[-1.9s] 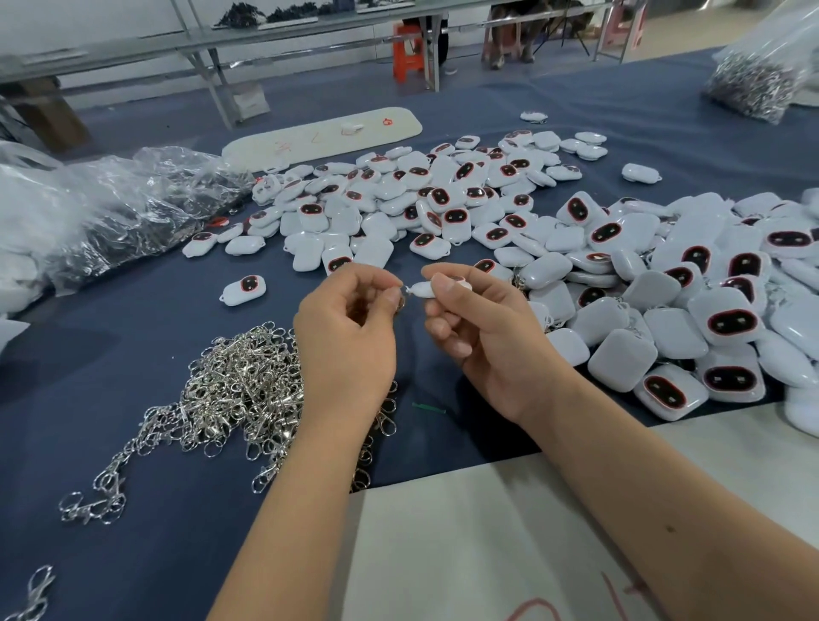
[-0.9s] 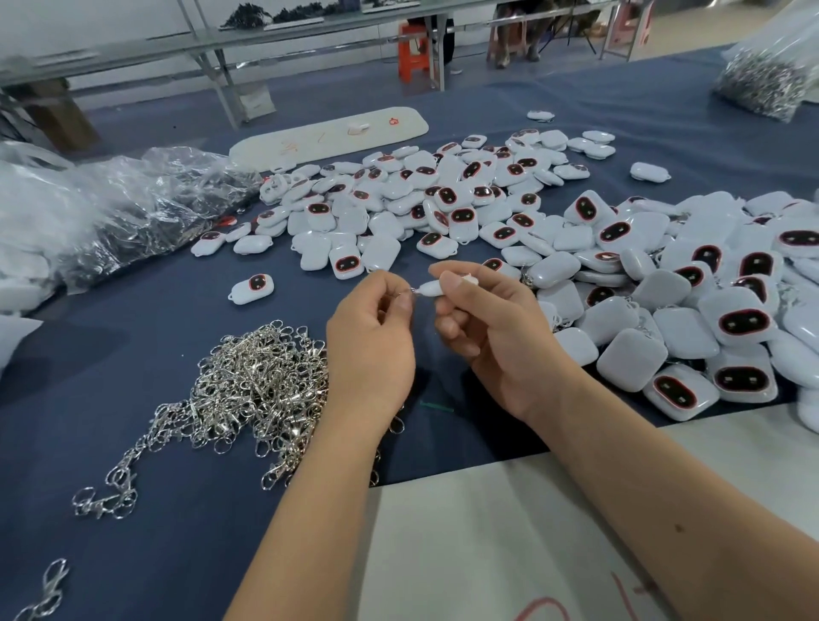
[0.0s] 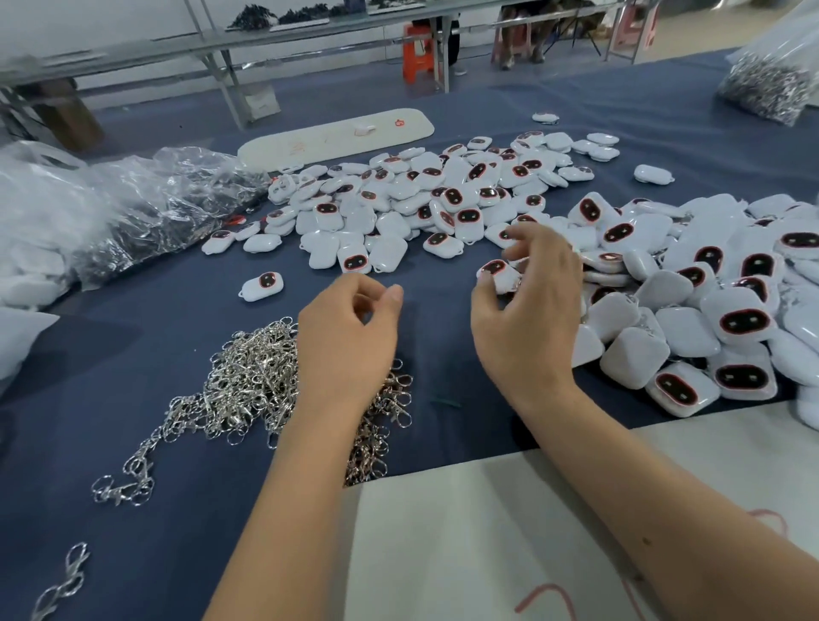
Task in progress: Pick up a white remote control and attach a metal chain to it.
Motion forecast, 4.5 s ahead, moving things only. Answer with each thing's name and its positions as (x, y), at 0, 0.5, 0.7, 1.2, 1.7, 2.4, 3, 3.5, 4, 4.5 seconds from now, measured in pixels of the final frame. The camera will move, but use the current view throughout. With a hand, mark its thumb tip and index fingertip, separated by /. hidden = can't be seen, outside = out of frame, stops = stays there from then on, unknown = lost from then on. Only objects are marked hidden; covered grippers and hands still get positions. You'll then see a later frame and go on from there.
white remote control: (502, 304) (532, 316) (532, 316) (532, 316) (532, 316) hidden hidden hidden hidden hidden
white remote control: (443, 245) (430, 244) (433, 245) (402, 296) (473, 316) (488, 306) stops
metal chain with clasp: hidden hidden hidden (361, 289) (401, 308) (435, 311) (430, 302) stops
left hand: (393, 282)/(391, 301) (398, 362)/(383, 364) (393, 320)/(380, 330) (375, 296)/(368, 286) (397, 308)/(376, 309) (427, 311)/(423, 306) (420, 304)/(427, 309) (417, 304)/(428, 304) (417, 299)/(430, 302) (405, 292)/(418, 300)
right hand: (491, 275)/(513, 232) (430, 291)/(420, 249) (412, 288)/(419, 249) (403, 306)/(402, 277) (415, 304)/(454, 324) (448, 301)/(434, 297) (442, 302)/(432, 307) (441, 302)/(433, 306) (443, 299)/(433, 302) (439, 290)/(431, 303)

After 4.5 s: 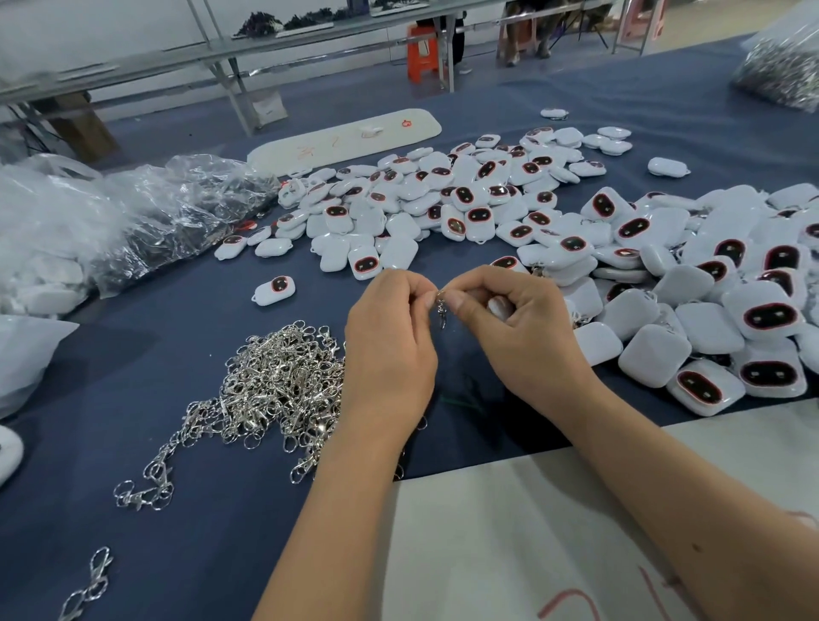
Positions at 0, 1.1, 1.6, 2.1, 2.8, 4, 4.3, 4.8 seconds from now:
white remote control: (500, 306) (495, 294) (497, 297) (496, 298) (491, 297) (465, 285) (459, 280) (450, 284)
metal chain with clasp: (442, 310) (463, 331) (472, 334) (464, 329) (464, 317) (434, 312) (439, 313) (419, 303)
left hand: (417, 293)/(430, 301) (442, 315)/(454, 323) (446, 315)/(456, 325) (449, 312)/(457, 321) (452, 313)/(457, 311) (423, 304)/(438, 303) (425, 295)/(426, 285) (415, 293)/(424, 292)
right hand: (451, 291)/(444, 304) (487, 267)/(494, 278) (488, 275)/(501, 286) (490, 275)/(507, 288) (486, 266)/(506, 287) (465, 274)/(459, 270) (466, 269)/(457, 268) (454, 281)/(450, 274)

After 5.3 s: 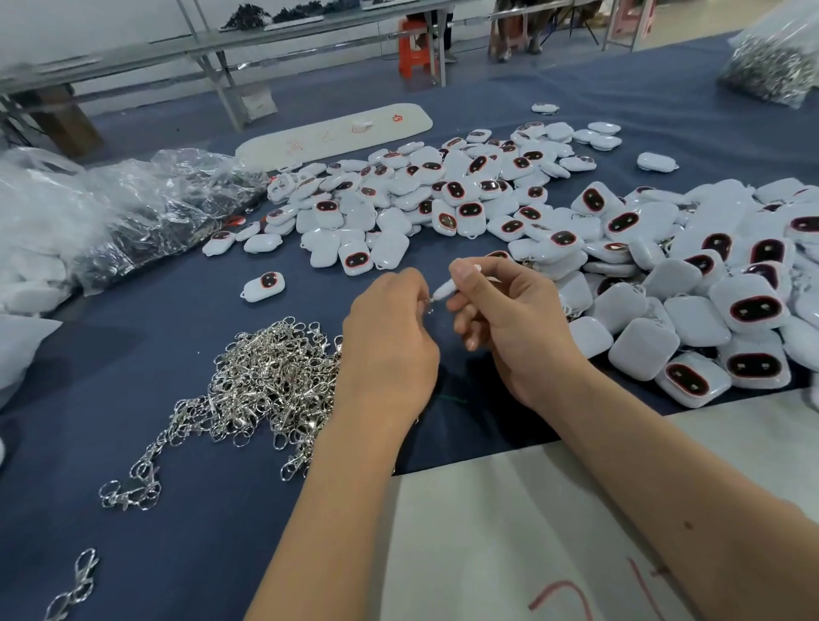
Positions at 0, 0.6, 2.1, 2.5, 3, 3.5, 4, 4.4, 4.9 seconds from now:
white remote control: (453, 286) (441, 273) (482, 248) stops
metal chain with clasp: (429, 307) (414, 280) (455, 266) stops
white remote control: (389, 250) (389, 250) (376, 281) (424, 294) (458, 323) (459, 322) (452, 329) (469, 309) (450, 341)
metal chain with clasp: hidden hidden hidden hidden (407, 324) (409, 345) (398, 344) (430, 362) (426, 352)
left hand: (404, 306)/(422, 308) (412, 286)/(410, 276) (357, 347)/(375, 342) (375, 313)/(388, 297) (405, 293)/(396, 280) (410, 312)/(403, 293) (405, 302)/(395, 275) (412, 316)/(401, 286) (376, 302)/(381, 291)
right hand: (452, 267)/(451, 276) (455, 268)/(443, 260) (382, 291)/(386, 268) (400, 304)/(388, 286) (416, 338)/(420, 341) (411, 327)/(418, 335) (406, 336)/(400, 333) (431, 306)/(432, 323) (402, 358)/(430, 342)

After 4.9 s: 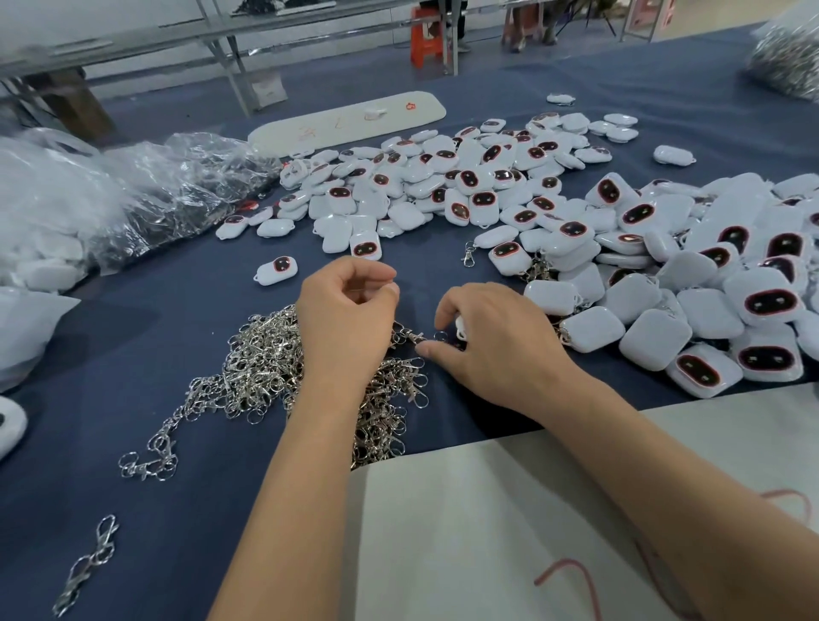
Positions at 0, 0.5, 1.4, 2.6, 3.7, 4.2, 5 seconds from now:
white remote control: (461, 328) (502, 288) (500, 289) (492, 303) (488, 304) stops
metal chain with clasp: (438, 337) (455, 310) (447, 295) (443, 315) (442, 305) (445, 307) (454, 303)
left hand: (389, 287)/(394, 276) (434, 285)/(443, 293) (436, 291)/(442, 292) (427, 302)/(435, 310) (428, 302)/(436, 312) (430, 298)/(437, 310) (431, 297)/(441, 307)
right hand: (414, 343)/(441, 328) (447, 289)/(457, 301) (456, 286)/(450, 291) (444, 299)/(443, 303) (452, 302)/(446, 307) (450, 294)/(445, 300) (465, 285)/(458, 299)

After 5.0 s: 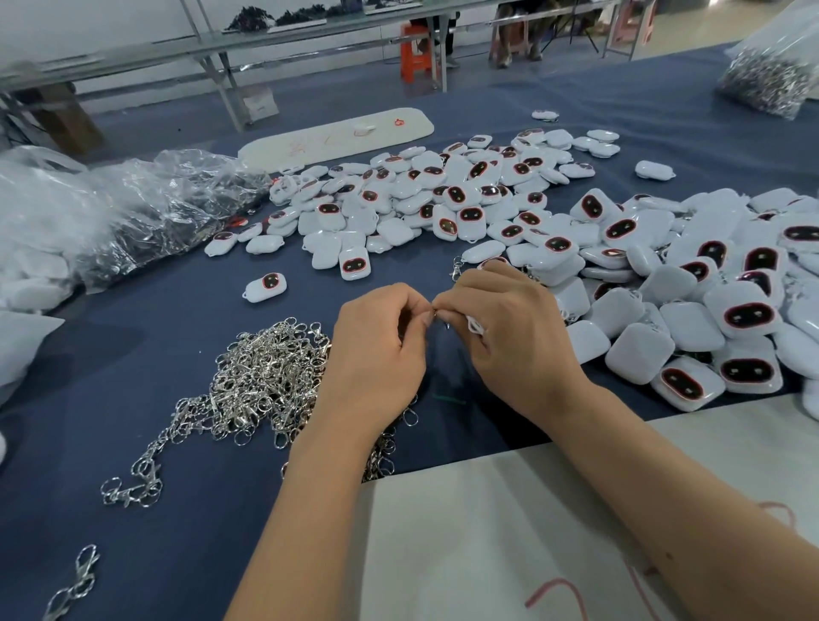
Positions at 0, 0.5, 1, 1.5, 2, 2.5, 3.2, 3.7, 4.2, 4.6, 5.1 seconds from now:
white remote control: (475, 325) (486, 314) (489, 303) (492, 292) (484, 301) (482, 304) (487, 295) (470, 287) (464, 282) (455, 285) (453, 286)
metal chain with clasp: (442, 320) (436, 313) (436, 319) (451, 328) (457, 331) (458, 336) (468, 307) (443, 320) (436, 310) (421, 307) (421, 313)
left hand: (420, 313)/(429, 324) (418, 309)/(427, 314) (413, 303)/(423, 311) (431, 314)/(439, 321) (437, 321)/(447, 328) (427, 320)/(443, 327) (454, 307)/(462, 294) (430, 305)/(436, 311) (424, 299)/(425, 292) (410, 294)/(411, 289) (405, 299)/(417, 291)
right hand: (452, 301)/(446, 316) (446, 310)/(437, 312) (460, 280)/(442, 274) (477, 255)/(471, 283) (481, 267)/(468, 293) (472, 271)/(475, 296) (490, 267)/(477, 290) (459, 271)/(465, 289) (456, 272)/(452, 281) (447, 288)/(442, 271) (441, 292)/(440, 275)

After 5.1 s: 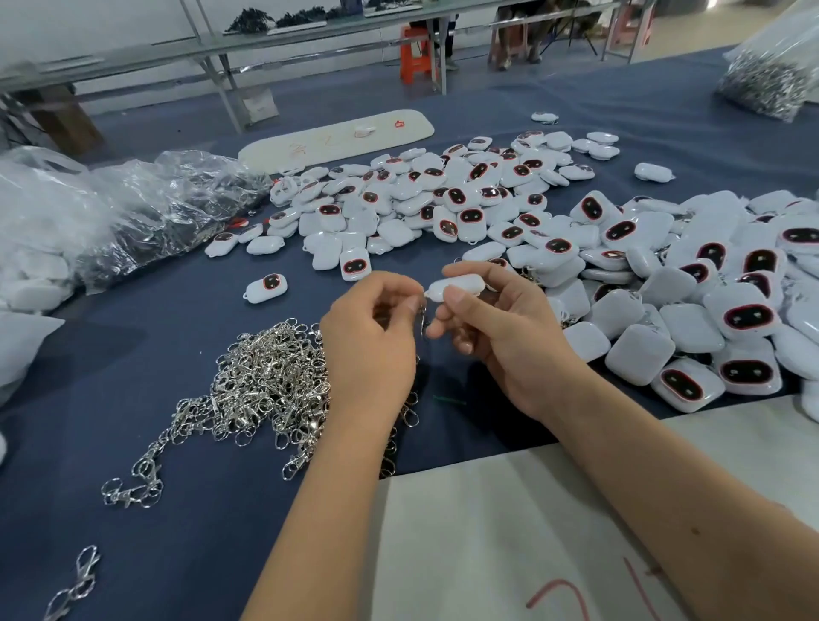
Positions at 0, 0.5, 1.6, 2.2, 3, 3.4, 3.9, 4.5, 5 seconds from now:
white remote control: (454, 287) (456, 281) hidden (490, 302) hidden hidden hidden hidden hidden
metal chain with clasp: (422, 314) (424, 290) hidden hidden hidden hidden hidden hidden hidden
white remote control: (354, 264) (354, 264) (354, 264) (378, 284) (437, 306) (477, 321) stops
metal chain with clasp: hidden hidden hidden hidden (424, 322) (419, 332) (423, 332) (420, 337) (427, 344)
left hand: (406, 300)/(418, 292) (418, 293)/(417, 284) (347, 312)/(354, 303) (383, 338)/(389, 339) (423, 333)/(423, 321) (417, 318)/(405, 313) (424, 307)/(406, 312) (427, 310)/(406, 315) (435, 313)/(409, 319)
right hand: (442, 293)/(441, 276) (451, 292)/(443, 267) (461, 282)/(469, 252) (373, 294)/(373, 278) (431, 307)/(433, 333) (442, 311)/(431, 302) (433, 315)/(425, 324) (430, 320)/(428, 330) (427, 323)/(425, 330)

